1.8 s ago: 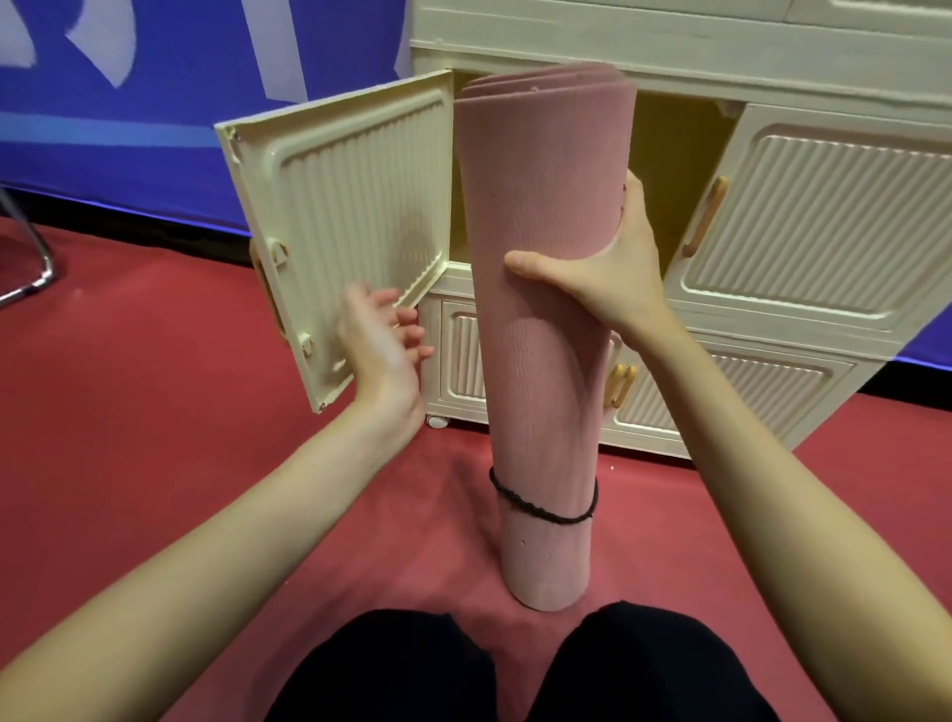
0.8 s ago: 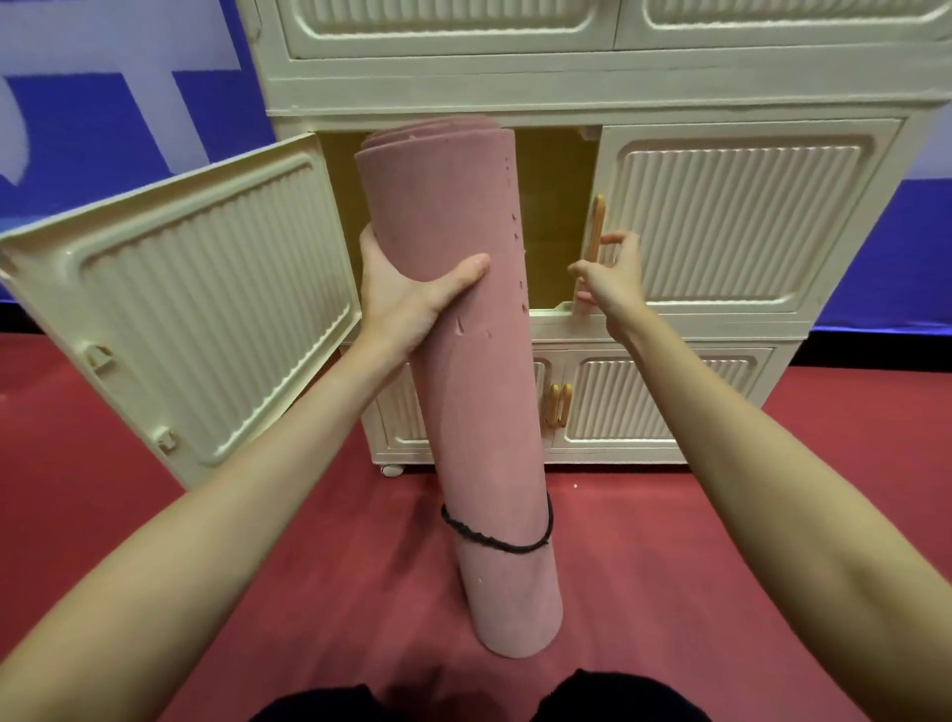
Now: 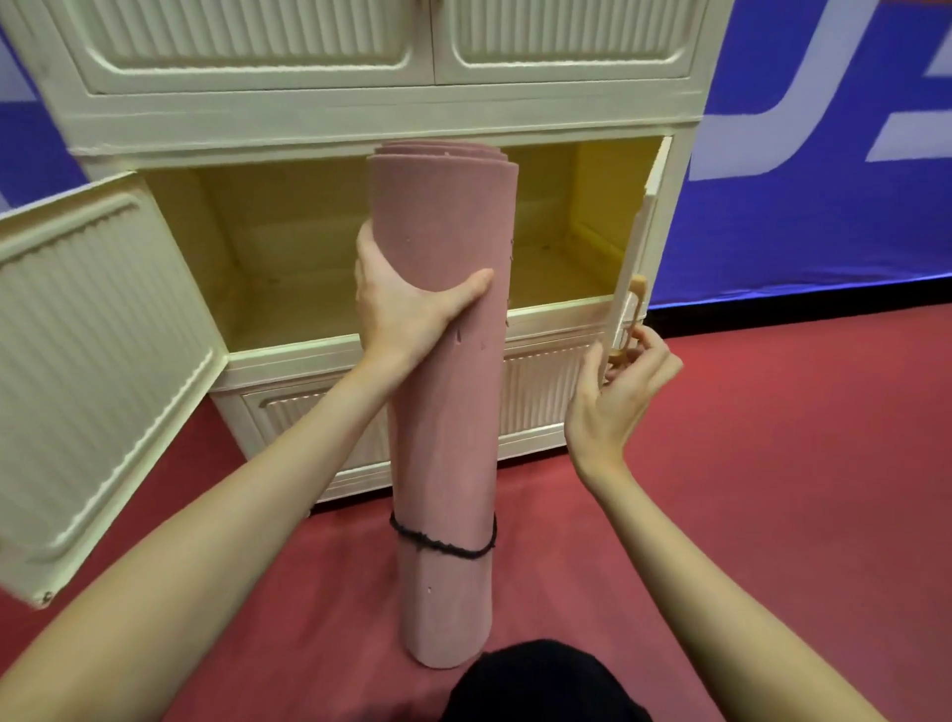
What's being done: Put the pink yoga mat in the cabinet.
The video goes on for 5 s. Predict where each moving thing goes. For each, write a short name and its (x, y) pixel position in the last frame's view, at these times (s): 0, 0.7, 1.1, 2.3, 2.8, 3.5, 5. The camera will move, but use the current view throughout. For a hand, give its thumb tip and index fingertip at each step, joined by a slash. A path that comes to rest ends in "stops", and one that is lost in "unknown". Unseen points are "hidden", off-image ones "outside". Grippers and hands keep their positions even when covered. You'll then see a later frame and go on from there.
rolled pink yoga mat: (446, 409) (499, 416) (423, 423) (407, 313) (477, 346) (450, 296) (444, 284)
cream ribbed cabinet door: (637, 253) (759, 272) (720, 268) stops
left hand: (490, 270)/(383, 217) (582, 283)/(469, 213) (457, 284)/(334, 232) (172, 267)/(217, 261) (313, 288)/(352, 323) (441, 338)/(426, 334) (406, 304)/(363, 276)
right hand: (600, 347)/(626, 332) (716, 411)/(754, 377) (442, 512)/(468, 392) (456, 385)/(427, 227) (463, 383)/(438, 262) (383, 288)/(399, 254) (570, 296)/(554, 270)

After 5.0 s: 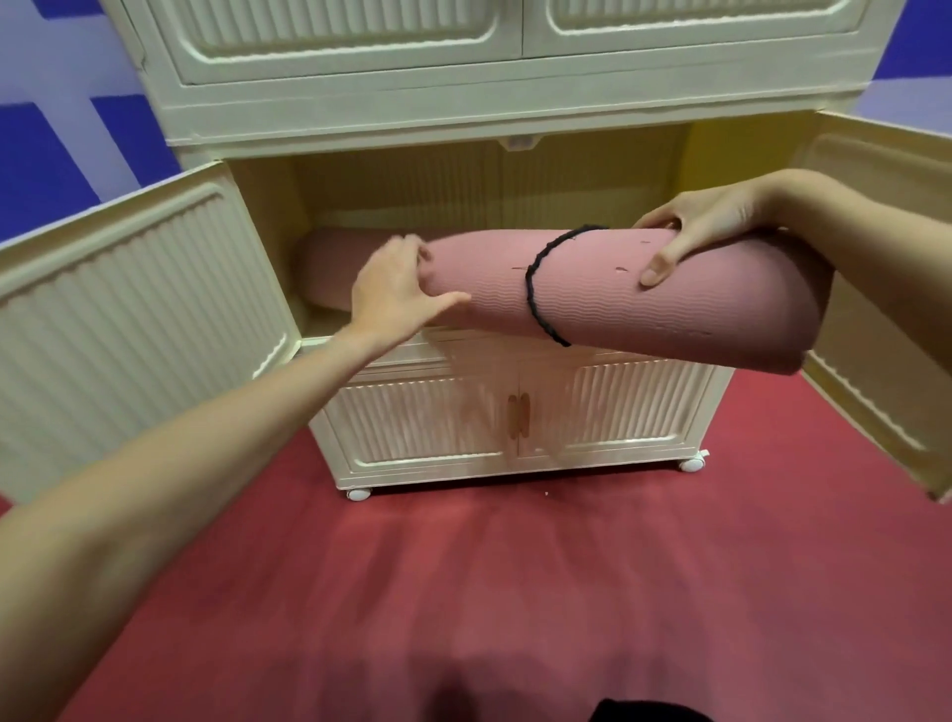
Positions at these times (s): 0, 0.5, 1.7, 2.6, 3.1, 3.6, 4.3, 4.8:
rolled pink yoga mat: (513, 286) (527, 282) (530, 261) (517, 236) (519, 255) (515, 267) (494, 271) (494, 271)
left hand: (472, 303)/(430, 271) (489, 311)/(477, 239) (492, 309)/(482, 226) (473, 281)/(481, 188) (500, 294)/(473, 265) (503, 295)/(479, 269) (494, 268)/(474, 233) (501, 359)/(501, 319)
right hand: (660, 313)/(644, 276) (649, 281)/(619, 241) (642, 315)/(616, 205) (635, 298)/(623, 191) (647, 298)/(619, 203) (638, 298)/(610, 215) (610, 279)/(619, 215) (718, 393)/(711, 377)

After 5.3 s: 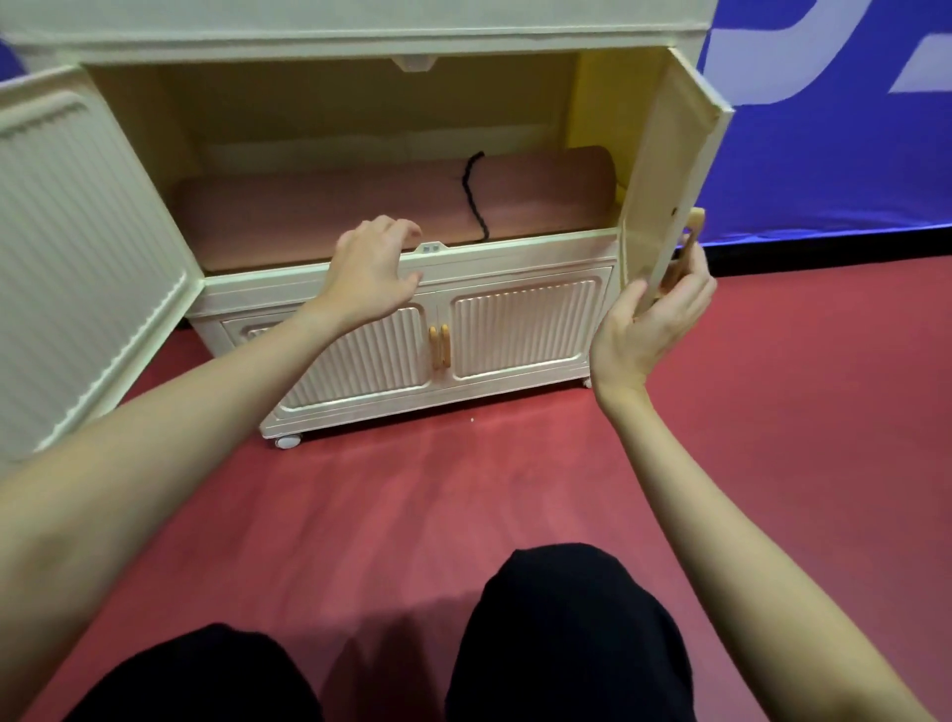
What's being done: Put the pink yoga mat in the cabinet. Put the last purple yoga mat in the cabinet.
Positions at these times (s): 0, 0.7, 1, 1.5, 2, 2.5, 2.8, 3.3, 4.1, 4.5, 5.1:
cream ribbed cabinet door: (67, 253) (67, 253) (67, 253) (108, 238) (244, 212) (298, 183) (294, 174) (290, 169) (282, 185) stops
cream ribbed cabinet door: (669, 171) (538, 156) (517, 157) (513, 158) (546, 155) (554, 152) (560, 149) (560, 149) (534, 190) stops
left hand: (418, 271)/(412, 232) (88, 250)/(54, 186) outside (24, 327)/outside (343, 280)/(284, 263) (412, 222)/(402, 236) (420, 199)/(411, 220) (416, 193)/(414, 206) (433, 392)/(428, 374) (651, 183)/(617, 185) unknown
right hand: (637, 286)/(685, 247) (405, 245)/(454, 190) (389, 247)/(424, 202) (425, 234)/(434, 194) (460, 223)/(443, 196) (439, 188)/(449, 181) (443, 189)/(445, 184) (445, 192)/(446, 195) (523, 411)/(541, 388) (914, 272)/(919, 287) unknown

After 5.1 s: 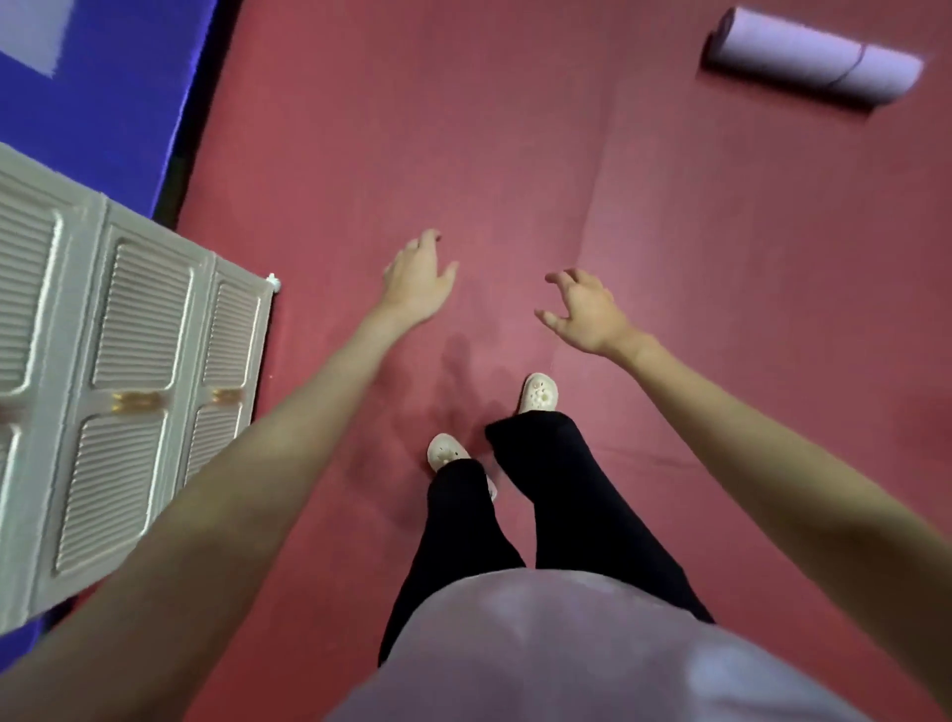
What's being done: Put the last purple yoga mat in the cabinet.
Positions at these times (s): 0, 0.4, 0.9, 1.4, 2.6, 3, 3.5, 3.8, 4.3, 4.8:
rolled purple yoga mat: (815, 58) (815, 58) (815, 58) (815, 58) (799, 53) (808, 48) outside outside (673, 23) (563, 184)
left hand: (450, 264)/(432, 241) (673, 148)/(654, 124) (771, 25)/(749, 19) outside (729, 49)/(731, 11) (735, 41)/(731, 10) outside outside outside (629, 165)/(542, 175)
right hand: (539, 312)/(552, 280) (746, 218)/(761, 195) (839, 89)/(844, 79) outside (740, 65)/(761, 20) (746, 48)/(762, 21) outside outside (709, 29)/outside (599, 190)/(564, 165)

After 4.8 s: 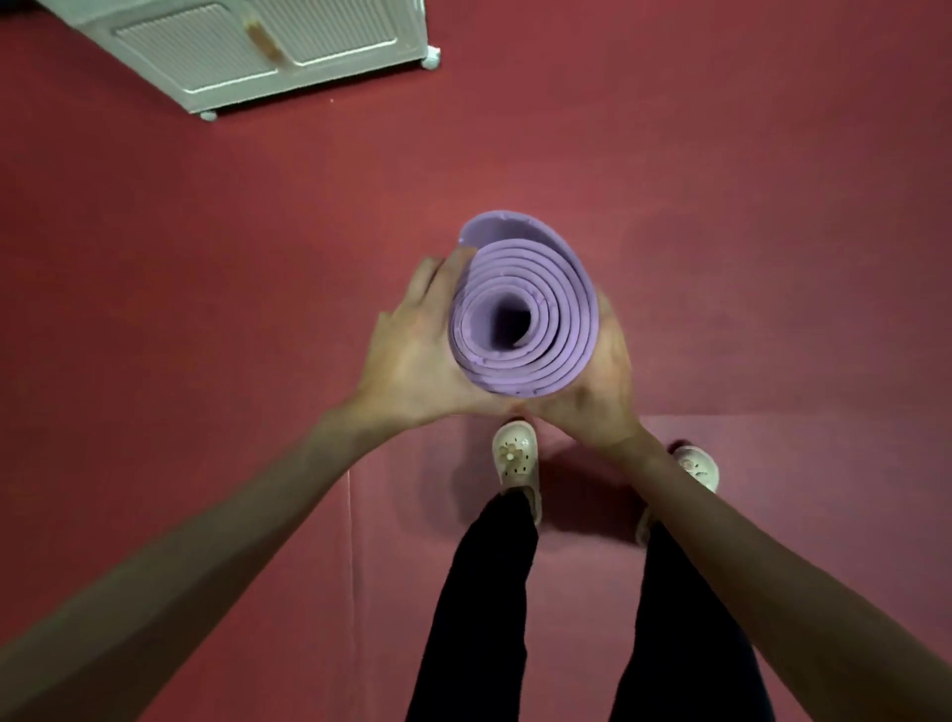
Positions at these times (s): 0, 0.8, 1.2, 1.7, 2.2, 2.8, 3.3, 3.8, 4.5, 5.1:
rolled purple yoga mat: (527, 316) (364, 90) (238, 94) (297, 151) (318, 166) (350, 173) (354, 185) (349, 206) (274, 174) (284, 162)
cream ribbed cabinet door: (186, 45) (186, 45) (186, 45) (186, 45) (186, 45) (186, 45) (190, 57) (181, 92) (151, 130) (124, 124)
left hand: (531, 402)/(477, 250) (370, 132)/(292, 39) (196, 94)/(176, 51) (237, 104)/(246, 91) (247, 85)/(264, 103) (268, 72)/(261, 45) (273, 71)/(258, 53) (253, 122)/(243, 127) (202, 176)/(203, 184) (223, 137)/(235, 149)
right hand: (493, 367)/(533, 297) (362, 139)/(369, 44) (225, 140)/(246, 66) (227, 119)/(277, 79) (270, 131)/(308, 88) (309, 138)/(345, 109) (309, 143)/(345, 107) (314, 181)/(317, 117) (229, 140)/(209, 66) (240, 123)/(242, 59)

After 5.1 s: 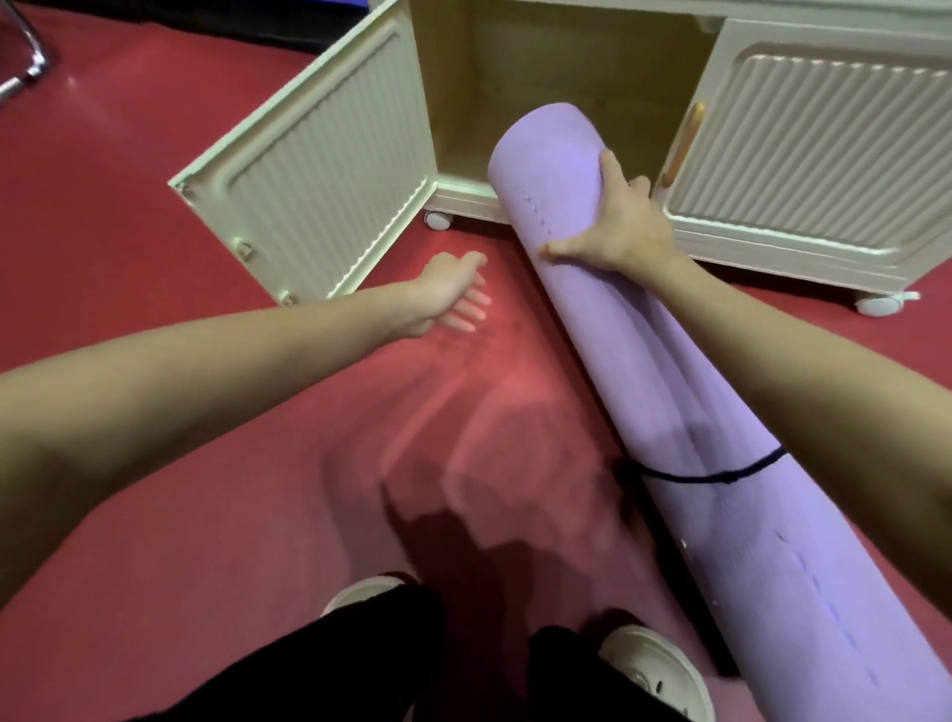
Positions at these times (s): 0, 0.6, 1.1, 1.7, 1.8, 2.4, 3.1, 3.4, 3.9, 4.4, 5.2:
rolled purple yoga mat: (677, 387) (660, 376) (632, 293) (598, 266) (598, 264) (589, 256) (587, 237) (617, 225) (645, 209) (671, 193) (672, 191)
cream ribbed cabinet door: (826, 149) (826, 149) (826, 149) (826, 149) (826, 149) (860, 151) outside outside outside outside outside
left hand: (482, 260)/(486, 287) (597, 194)/(575, 245) (542, 128)/(534, 191) (578, 116)/(525, 170) (573, 118)/(518, 168) (622, 237)/(545, 252) (628, 192)/(538, 234) (659, 164)/(610, 225) unknown
right hand: (537, 252)/(608, 159) (609, 380)/(692, 263) (574, 265)/(644, 174) (556, 228)/(610, 155) (576, 211)/(608, 182) (665, 171)/(677, 152) (882, 373)/(894, 391) outside outside (789, 343)/(895, 203) (801, 327)/(849, 173)

